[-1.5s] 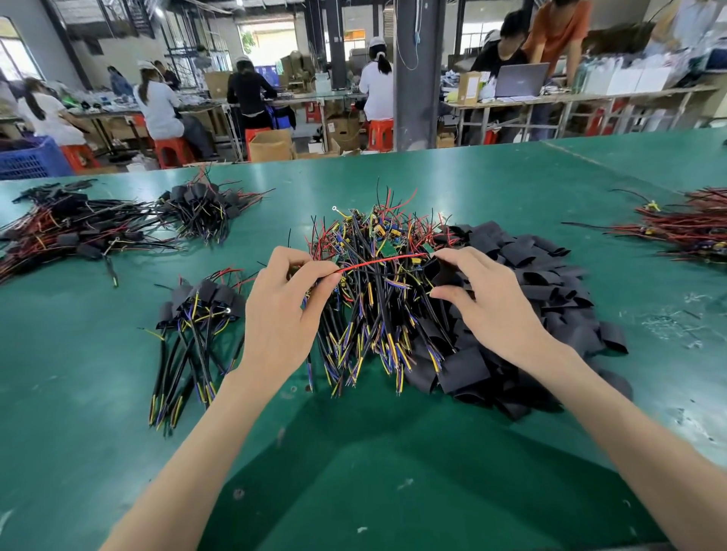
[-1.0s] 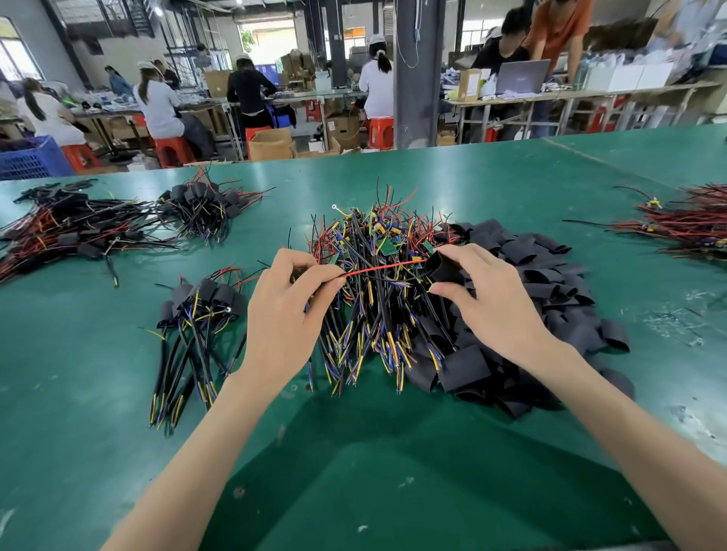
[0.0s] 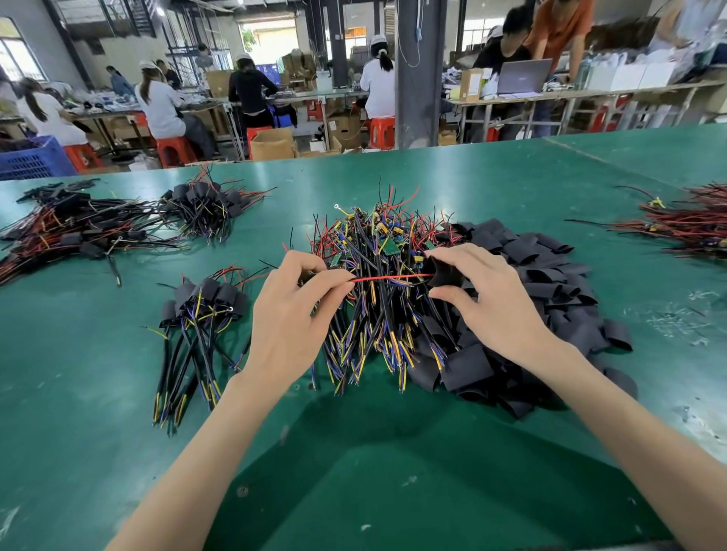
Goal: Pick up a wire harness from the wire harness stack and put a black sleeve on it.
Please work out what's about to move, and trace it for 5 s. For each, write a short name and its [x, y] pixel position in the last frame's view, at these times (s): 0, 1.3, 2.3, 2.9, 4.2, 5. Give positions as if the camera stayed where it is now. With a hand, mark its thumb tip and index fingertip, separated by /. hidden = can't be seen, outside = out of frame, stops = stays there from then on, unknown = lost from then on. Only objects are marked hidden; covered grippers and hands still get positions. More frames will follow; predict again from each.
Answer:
wire harness with small circuit board: [325, 290] [376, 300] [385, 298] [384, 302] stops
black sleeve: [444, 274] [412, 296] [407, 294] [405, 301] stops
left hand: [345, 277]/[346, 271] [369, 302]/[379, 268] [375, 302]/[377, 271] [376, 303]/[379, 290] [381, 305]/[381, 272] [372, 308]/[381, 308]
right hand: [430, 288]/[428, 256] [403, 309]/[398, 273] [403, 305]/[398, 270] [397, 315]/[394, 277] [399, 315]/[391, 277] [397, 319]/[389, 280]

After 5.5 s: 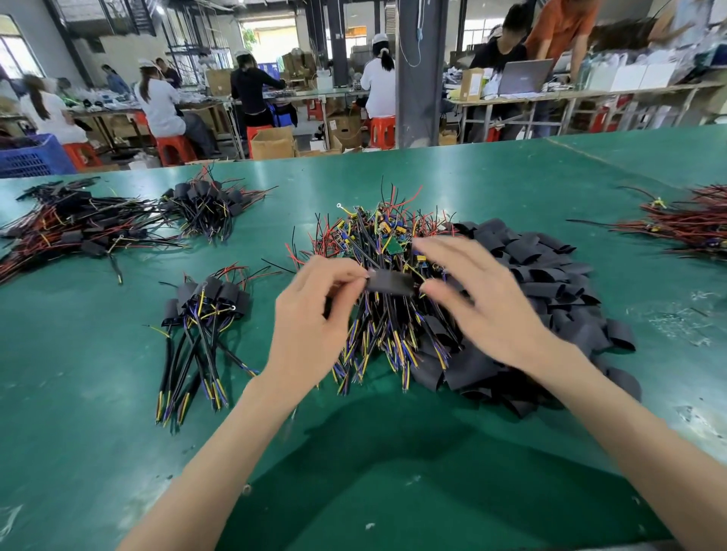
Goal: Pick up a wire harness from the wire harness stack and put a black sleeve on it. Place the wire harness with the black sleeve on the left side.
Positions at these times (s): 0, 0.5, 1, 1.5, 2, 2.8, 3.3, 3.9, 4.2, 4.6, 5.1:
wire harness with small circuit board: [366, 282] [221, 315] hidden hidden hidden hidden hidden hidden hidden hidden hidden
black sleeve: [391, 282] [226, 294] hidden hidden hidden hidden hidden hidden hidden hidden hidden
wire harness with small circuit board: hidden hidden hidden [375, 220] [380, 198] [317, 126] [314, 280] [318, 290] [343, 294] [366, 294] [338, 294]
black sleeve: hidden hidden hidden [498, 272] [483, 276] [476, 252] [454, 269] [448, 274] [436, 281] [422, 284] [426, 282]
left hand: [354, 278]/[360, 273] [192, 286]/[206, 277] [267, 254]/[275, 246] [386, 207]/[366, 214] [391, 187]/[378, 177] [347, 117]/[343, 135] [338, 266]/[338, 271] [342, 281]/[340, 282] [364, 285]/[361, 260] [372, 306]/[379, 276] [353, 285]/[356, 288]
right hand: [419, 280]/[413, 243] [514, 310]/[501, 293] [502, 293]/[507, 276] [492, 279]/[505, 262] [474, 283]/[484, 266] [464, 259]/[475, 235] [443, 287]/[443, 249] [435, 290]/[436, 242] [430, 297]/[424, 260] [419, 301]/[409, 265] [420, 298]/[412, 260]

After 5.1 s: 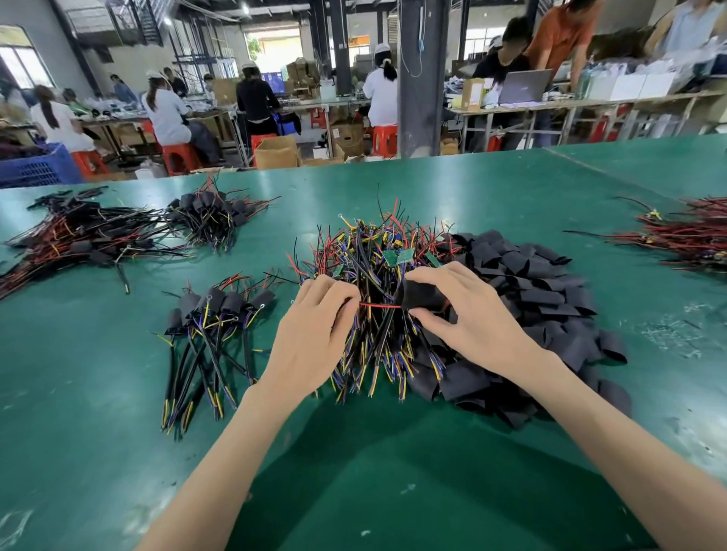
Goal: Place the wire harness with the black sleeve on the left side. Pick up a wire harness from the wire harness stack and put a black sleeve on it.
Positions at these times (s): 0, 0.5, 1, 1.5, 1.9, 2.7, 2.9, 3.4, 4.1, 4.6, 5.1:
wire harness with small circuit board: [336, 307] [329, 310] [300, 298] [308, 302] [311, 302] [326, 309] [349, 304] [367, 312] [377, 311] [371, 319] [351, 300]
black sleeve: [421, 295] [430, 298] [433, 292] [431, 286] [438, 276] [441, 286] [424, 301] [406, 311] [411, 310] [401, 322] [380, 293]
left hand: [351, 298]/[353, 300] [353, 297]/[352, 299] [325, 277]/[331, 279] [342, 283]/[347, 284] [343, 286]/[350, 290] [349, 295]/[351, 294] [354, 311]/[367, 278] [379, 319]/[366, 304] [367, 314]/[370, 306] [375, 325]/[373, 307] [355, 298]/[355, 308]
right hand: [416, 311]/[408, 274] [421, 313]/[415, 277] [426, 308]/[425, 268] [423, 304]/[433, 262] [429, 294]/[444, 252] [429, 303]/[428, 260] [419, 311]/[410, 276] [407, 325]/[394, 286] [408, 325]/[396, 285] [396, 337]/[384, 299] [399, 313]/[401, 261]

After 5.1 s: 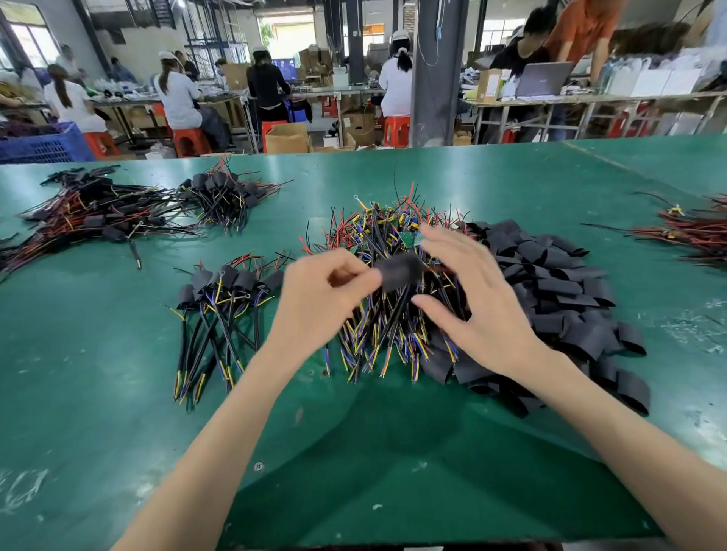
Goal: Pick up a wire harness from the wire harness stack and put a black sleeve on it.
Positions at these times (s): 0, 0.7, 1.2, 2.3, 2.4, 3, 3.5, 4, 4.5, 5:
wire harness with small circuit board: [369, 276] [232, 294] hidden hidden hidden hidden hidden hidden hidden hidden
black sleeve: [399, 270] [226, 268] hidden hidden hidden hidden hidden hidden hidden hidden
wire harness with small circuit board: hidden hidden [408, 238] [341, 261] [337, 272] [333, 278] [337, 281] [339, 285] [339, 285] [397, 292]
black sleeve: hidden hidden [484, 338] [468, 281] [467, 277] [467, 279] [471, 266] [468, 269] [464, 278] [428, 292]
left hand: [373, 275]/[373, 284] [213, 277]/[208, 267] [449, 226]/[417, 220] [349, 252]/[353, 249] [343, 268]/[348, 263] [348, 263]/[349, 264] [351, 270]/[354, 267] [348, 280]/[357, 273] [350, 274]/[354, 271] [392, 296]/[396, 263]
right hand: [417, 291]/[422, 239] [489, 269]/[489, 258] [470, 387]/[460, 344] [455, 287]/[462, 261] [453, 281]/[457, 255] [454, 287]/[448, 257] [457, 276]/[450, 246] [455, 282]/[445, 249] [452, 288]/[439, 255] [425, 307]/[425, 270]

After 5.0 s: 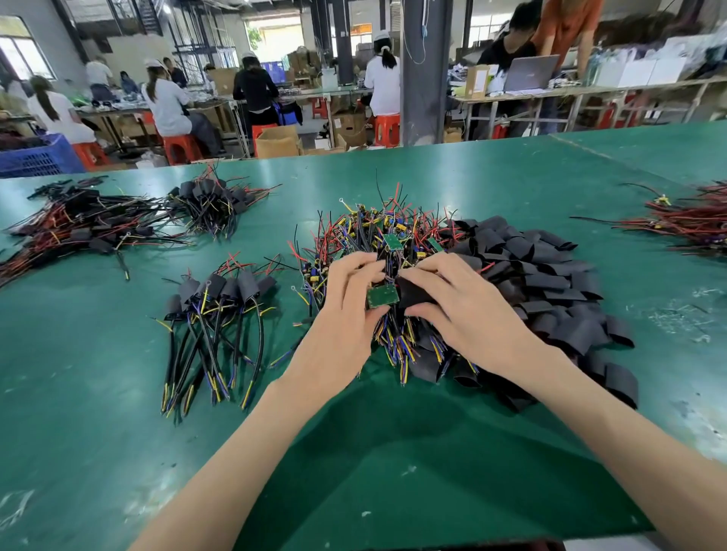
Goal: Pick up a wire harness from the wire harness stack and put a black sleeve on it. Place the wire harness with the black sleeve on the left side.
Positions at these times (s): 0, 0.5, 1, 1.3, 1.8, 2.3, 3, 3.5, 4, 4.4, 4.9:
wire harness with small circuit board: [382, 295] [389, 293] [391, 294] [391, 297] [389, 297] [388, 296] [377, 298] [222, 309] hidden hidden hidden
black sleeve: [413, 294] [416, 293] [422, 299] [420, 301] [416, 300] [417, 299] [401, 298] [224, 283] hidden hidden hidden
left hand: [377, 300]/[379, 267] [379, 303]/[385, 274] [376, 303]/[378, 293] [374, 298]/[383, 290] [383, 305]/[383, 293] [378, 300]/[378, 280] [364, 290]/[375, 279] [211, 287]/[203, 297] [259, 270]/[261, 254] [403, 227]/[375, 239] [396, 229]/[381, 228]
right hand: [411, 309]/[410, 271] [409, 307]/[405, 275] [409, 309]/[401, 284] [412, 308]/[396, 291] [403, 317]/[398, 284] [405, 315]/[401, 284] [399, 310]/[394, 278] [486, 255]/[475, 247] [448, 314]/[444, 299] [452, 315]/[446, 290] [451, 310]/[447, 282]

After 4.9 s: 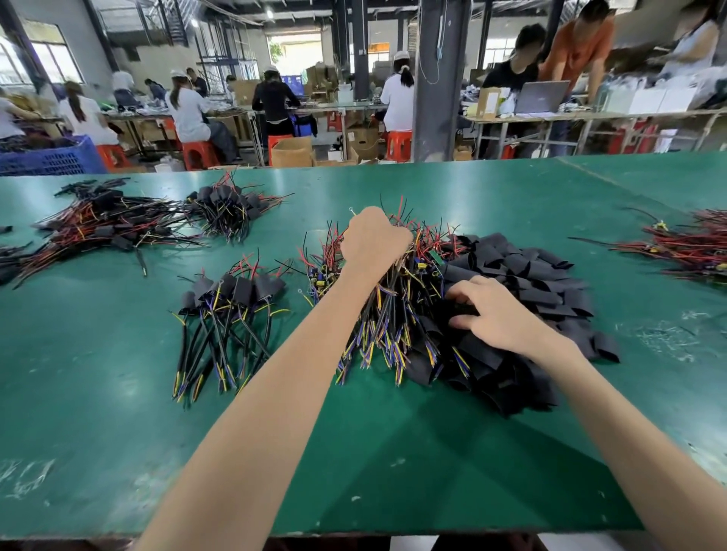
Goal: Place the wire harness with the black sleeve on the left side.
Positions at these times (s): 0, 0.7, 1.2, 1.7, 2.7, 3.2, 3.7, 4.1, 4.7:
wire harness with small circuit board: [392, 244] [398, 199] [331, 246] [309, 283] [324, 295] [350, 299] [377, 304] [379, 303] [386, 315]
black sleeve: [462, 307] [460, 294] [458, 277] [443, 291] [448, 273] [425, 297] [412, 304] [412, 303] [408, 314]
left hand: [399, 241]/[385, 238] [401, 177]/[422, 165] [353, 233]/[352, 245] [328, 272]/[330, 269] [341, 288]/[346, 282] [367, 301]/[370, 286] [377, 312]/[378, 297] [376, 305]/[386, 283] [385, 322]/[390, 285]
right hand: [448, 320]/[445, 293] [446, 301]/[444, 279] [445, 286]/[446, 260] [429, 306]/[431, 266] [435, 288]/[443, 251] [416, 310]/[411, 276] [401, 318]/[399, 286] [406, 319]/[403, 290] [405, 328]/[412, 313]

